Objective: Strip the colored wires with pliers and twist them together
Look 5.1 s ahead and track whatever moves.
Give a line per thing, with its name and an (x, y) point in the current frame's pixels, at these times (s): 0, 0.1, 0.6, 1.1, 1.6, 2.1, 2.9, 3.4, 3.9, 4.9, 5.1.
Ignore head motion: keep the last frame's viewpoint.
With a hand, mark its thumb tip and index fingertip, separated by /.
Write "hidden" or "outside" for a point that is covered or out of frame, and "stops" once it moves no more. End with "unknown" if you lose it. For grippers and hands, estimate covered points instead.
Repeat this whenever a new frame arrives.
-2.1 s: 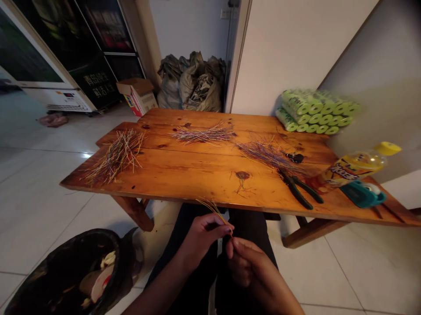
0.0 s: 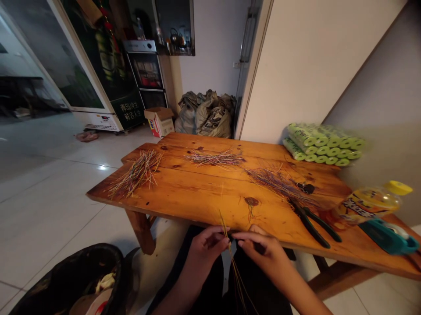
bundle of yellow wires: (230, 248) (231, 250) (237, 257) (231, 269) (229, 258) (225, 250) stops
left hand: (230, 238)/(229, 230) (233, 241)/(231, 233) (238, 250)/(231, 231) (233, 275)/(232, 267) (229, 253)/(224, 255) (223, 244)/(220, 249) (216, 250)/(220, 248) (221, 243)/(220, 251) (227, 245)/(222, 255) (223, 248)/(223, 263) (223, 247)/(223, 260)
right hand: (239, 241)/(231, 235) (237, 242)/(229, 238) (233, 242)/(233, 251) (229, 269)/(230, 278) (228, 256)/(229, 264) (226, 250)/(227, 260) (224, 253)/(226, 261) (228, 257)/(224, 259) (233, 264)/(225, 254) (232, 258)/(228, 259) (231, 256)/(228, 253)

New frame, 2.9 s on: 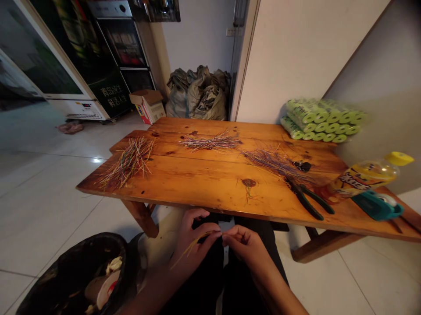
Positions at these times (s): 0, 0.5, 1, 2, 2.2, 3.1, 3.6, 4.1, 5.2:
bundle of yellow wires: (222, 234) (221, 232) (224, 231) (225, 234) (224, 231) (230, 235) (230, 237) (230, 240) (231, 232)
left hand: (214, 232)/(218, 229) (219, 225)/(219, 232) (225, 226)/(220, 236) (222, 229)/(222, 242) (221, 228)/(222, 240) (230, 228)/(228, 242) (226, 229)/(228, 243) (229, 236)/(231, 248) (228, 230)/(230, 238)
right hand: (222, 235)/(224, 241) (226, 237)/(223, 239) (231, 243)/(223, 235) (231, 237)/(227, 238) (230, 235)/(226, 233) (249, 250)/(237, 249) (248, 239)/(242, 235) (239, 246)/(238, 247) (247, 248)/(238, 240)

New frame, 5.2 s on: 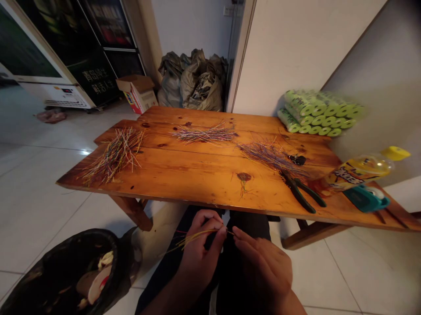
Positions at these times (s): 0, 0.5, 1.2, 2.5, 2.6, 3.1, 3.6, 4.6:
bundle of yellow wires: (225, 230) (225, 225) (220, 226) (222, 219) (221, 220) (220, 220) (218, 221) (214, 222)
left hand: (221, 228)/(224, 236) (218, 230)/(223, 228) (217, 222)/(215, 226) (222, 215)/(224, 219) (222, 215)/(224, 219) (221, 215)/(222, 218) (216, 211)/(218, 211) (197, 180)/(200, 177)
right hand: (241, 245)/(232, 238) (239, 234)/(236, 241) (230, 232)/(225, 236) (226, 230)/(222, 247) (226, 230)/(222, 247) (224, 232)/(223, 251) (223, 241)/(223, 261) (223, 250)/(224, 270)

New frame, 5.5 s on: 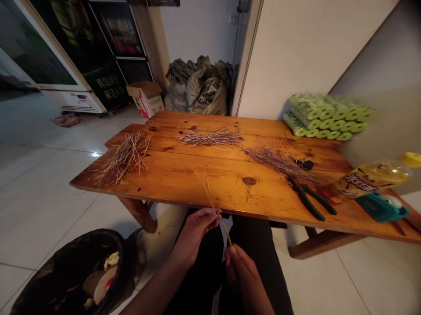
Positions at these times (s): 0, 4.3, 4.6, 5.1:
bundle of dark green and yellow wires: hidden (226, 167) (247, 196) (251, 218)
left hand: (218, 212)/(218, 213) (226, 166)/(226, 171) (245, 202)/(243, 213) (252, 222)/(248, 234)

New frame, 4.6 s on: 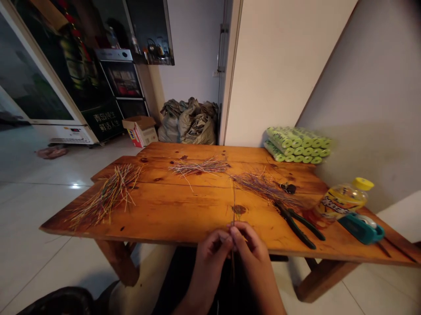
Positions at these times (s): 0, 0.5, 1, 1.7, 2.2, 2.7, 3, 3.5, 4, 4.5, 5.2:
bundle of dark green and yellow wires: (234, 229) (239, 254) (236, 261) (232, 261) (231, 261) (230, 264) (229, 264) (229, 264) (230, 265) (225, 268) (225, 265)
left hand: (232, 236)/(232, 249) (240, 259)/(238, 275) (230, 250)/(229, 249) (227, 250)/(225, 250) (230, 255)/(227, 255) (231, 256)/(227, 256) (231, 256)/(227, 256) (230, 256)/(225, 261) (227, 252)/(225, 257) (224, 251)/(223, 244) (226, 254)/(227, 254)
right hand: (235, 229)/(231, 228) (237, 246)/(235, 256) (238, 269)/(236, 283) (235, 270)/(235, 285) (232, 271)/(234, 286) (233, 273)/(235, 290) (232, 274)/(235, 293) (230, 273)/(231, 290) (233, 273)/(231, 289) (230, 276)/(231, 294) (227, 272)/(225, 289)

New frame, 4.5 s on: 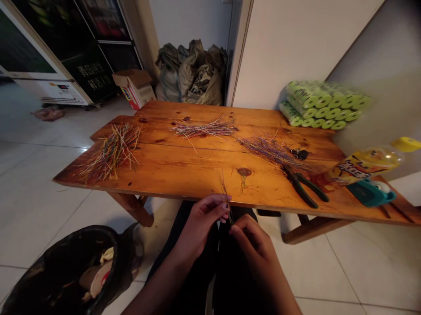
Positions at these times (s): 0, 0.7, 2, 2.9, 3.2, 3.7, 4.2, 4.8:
bundle of dark green and yellow wires: (230, 219) (230, 217) (210, 208) (228, 218) (230, 218) (232, 220) (234, 220) (229, 232)
short white wire piece: hidden hidden (240, 198) (241, 198) (230, 204) (229, 209) (227, 225) (223, 242)
left hand: (230, 205)/(229, 200) (231, 208)/(232, 208) (204, 195)/(204, 195) (227, 208)/(227, 208) (231, 215)/(230, 213) (229, 213)/(229, 214) (233, 211)/(231, 216) (228, 232)/(231, 231)
right hand: (235, 226)/(234, 239) (231, 222)/(228, 235) (242, 203)/(239, 193) (243, 200)/(246, 201) (231, 207)/(236, 208) (234, 209)/(243, 209) (235, 221)/(240, 213) (232, 233)/(236, 223)

